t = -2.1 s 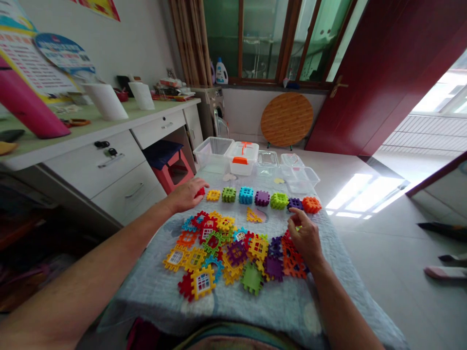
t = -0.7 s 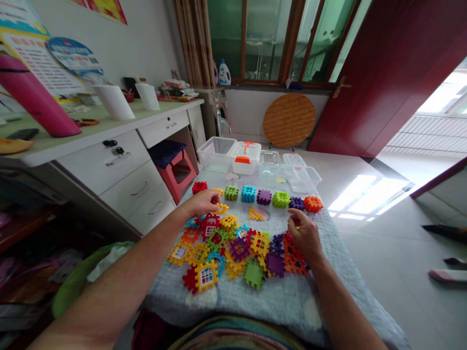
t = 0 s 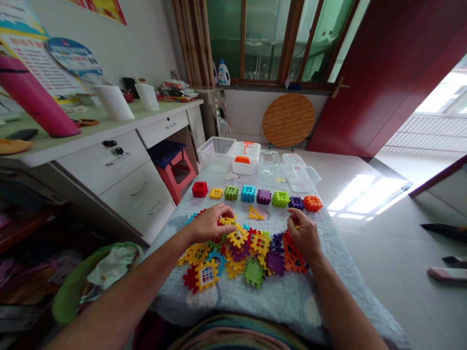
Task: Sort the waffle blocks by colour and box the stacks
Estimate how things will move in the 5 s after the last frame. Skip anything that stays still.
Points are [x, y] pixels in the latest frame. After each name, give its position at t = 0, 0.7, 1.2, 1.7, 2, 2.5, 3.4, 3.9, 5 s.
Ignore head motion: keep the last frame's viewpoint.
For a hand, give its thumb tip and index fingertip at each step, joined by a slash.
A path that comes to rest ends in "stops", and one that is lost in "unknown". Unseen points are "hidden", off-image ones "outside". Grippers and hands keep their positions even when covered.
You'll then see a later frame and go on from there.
yellow square waffle block: [227, 222] [234, 218] [241, 237] [242, 238] [241, 239] [220, 192] stops
left hand: [236, 229]/[233, 220] [229, 228]/[245, 209] [229, 240]/[257, 228] [231, 244]/[253, 231] [233, 243]/[245, 239] [218, 200]/[224, 189] [215, 198]/[221, 189] stops

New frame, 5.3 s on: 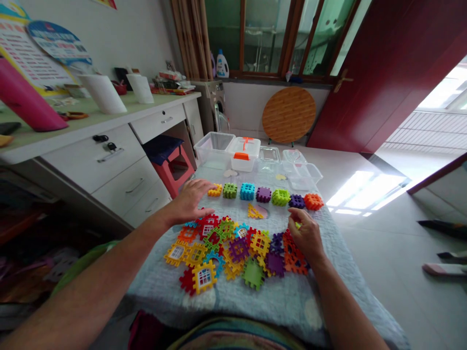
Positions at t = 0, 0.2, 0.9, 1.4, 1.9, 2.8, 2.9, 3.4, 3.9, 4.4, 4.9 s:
yellow lattice waffle block: [260, 243] [260, 243] [260, 243] [260, 243] [260, 243] [260, 243] [260, 243] [261, 242] [283, 232] [303, 235] [306, 237]
yellow block with white window: [204, 277] [204, 277] [205, 261] [206, 247] [202, 251] stops
left hand: [213, 211]/[218, 189] [199, 259]/[206, 223] [212, 273]/[214, 240] [210, 256]/[212, 232] [209, 254]/[206, 230] [206, 248]/[205, 231] [206, 248]/[205, 231] [204, 247]/[204, 231] stops
right hand: [291, 219]/[286, 212] [289, 220]/[284, 213] [291, 220]/[287, 214] [312, 233]/[313, 225] [300, 242]/[303, 232] unknown

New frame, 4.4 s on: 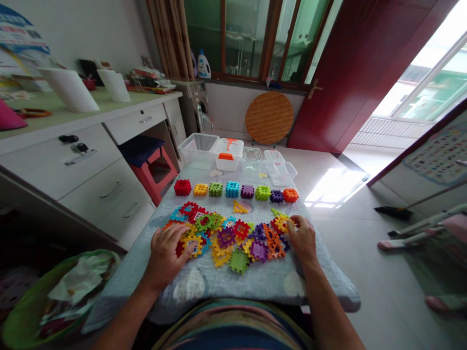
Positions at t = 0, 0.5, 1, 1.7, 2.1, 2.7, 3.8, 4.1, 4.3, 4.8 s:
yellow lattice waffle block: [282, 224] [284, 225] [283, 222] [278, 220] [226, 224] [224, 230] [227, 228] [226, 227] [211, 205] [202, 185]
left hand: [192, 242]/[189, 230] [192, 243]/[189, 231] [193, 243]/[189, 231] [191, 243]/[189, 230] [190, 244]/[188, 230] [224, 245]/[229, 221] [227, 235]/[226, 223] [226, 234]/[227, 222] [212, 214]/[214, 200] [199, 192]/[203, 182]
right hand: [289, 221]/[289, 220] [283, 232]/[287, 217] [278, 223]/[286, 213] [274, 224]/[279, 210] [227, 233]/[225, 212] [270, 211]/[272, 197] [293, 212]/[294, 206] stops

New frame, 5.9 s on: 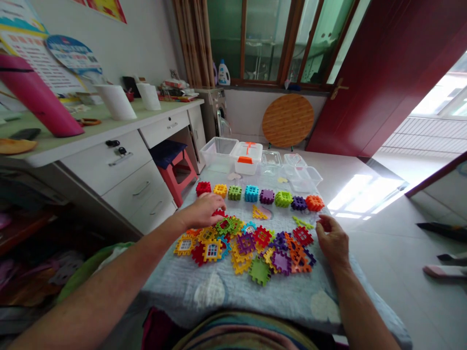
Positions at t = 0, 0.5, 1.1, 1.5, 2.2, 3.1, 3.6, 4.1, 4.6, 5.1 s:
green lattice waffle block: [234, 226] [234, 226] [236, 224] [236, 227] [227, 215] [225, 219] [225, 219] [229, 221] [246, 230] [252, 233]
green block with white window: [223, 226] [231, 227] [241, 230] [249, 232] [251, 232] [251, 232] [251, 232] [251, 232] [251, 232] hidden
left hand: [223, 218]/[225, 211] [224, 231]/[225, 227] [233, 215]/[242, 212] [230, 236]/[243, 218] [232, 228]/[236, 210] [218, 226]/[225, 212] [218, 225]/[230, 213] [225, 227]/[236, 215] [246, 237]/[253, 219] [254, 243]/[261, 224]
right hand: [317, 223]/[318, 216] [316, 224]/[316, 217] [315, 223]/[314, 217] [315, 223]/[315, 217] [316, 223]/[315, 218] [315, 224]/[313, 219] [315, 224]/[313, 220] [315, 225]/[313, 220] [312, 226]/[309, 223] [313, 226]/[309, 223]

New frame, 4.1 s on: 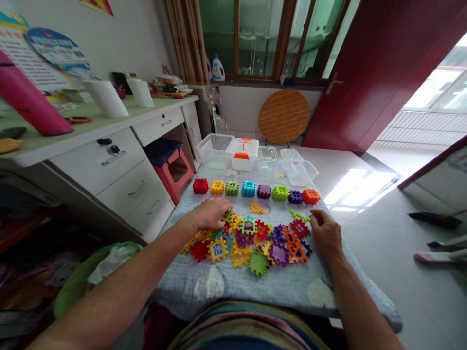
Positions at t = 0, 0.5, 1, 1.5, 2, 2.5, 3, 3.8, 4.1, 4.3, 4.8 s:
green lattice waffle block: [227, 216] [244, 224] [251, 227] [250, 227] [237, 199] [234, 185] stops
red square waffle block: [207, 206] [207, 206] [207, 206] [207, 206] [207, 206] [207, 206] [207, 206] [207, 206] [208, 206] [211, 206] [214, 199]
left hand: [223, 222]/[233, 210] [244, 230]/[250, 213] [253, 236]/[259, 218] [251, 236]/[260, 217] [237, 208]/[245, 191] [231, 189]/[241, 177] [231, 192]/[241, 179] [203, 202]/[205, 196] [207, 214]/[208, 201] [211, 216]/[213, 204] [214, 204]/[216, 202]

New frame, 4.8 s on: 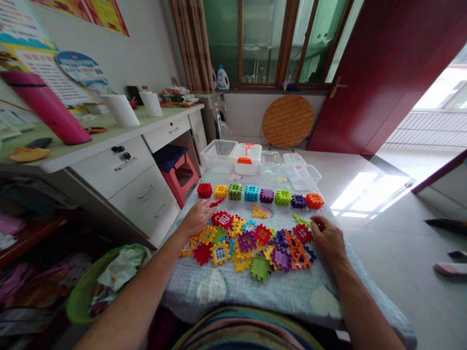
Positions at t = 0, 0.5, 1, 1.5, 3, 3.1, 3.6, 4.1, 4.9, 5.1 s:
red square waffle block: [217, 203] [230, 219] [226, 219] [229, 219] stops
left hand: [217, 208]/[219, 206] [230, 215]/[233, 214] [216, 223]/[227, 214] [218, 220]/[229, 214] [226, 226]/[234, 212] [224, 225]/[234, 212] [225, 224]/[228, 207] [228, 223]/[230, 213] [228, 223]/[236, 205] [228, 227]/[236, 209]

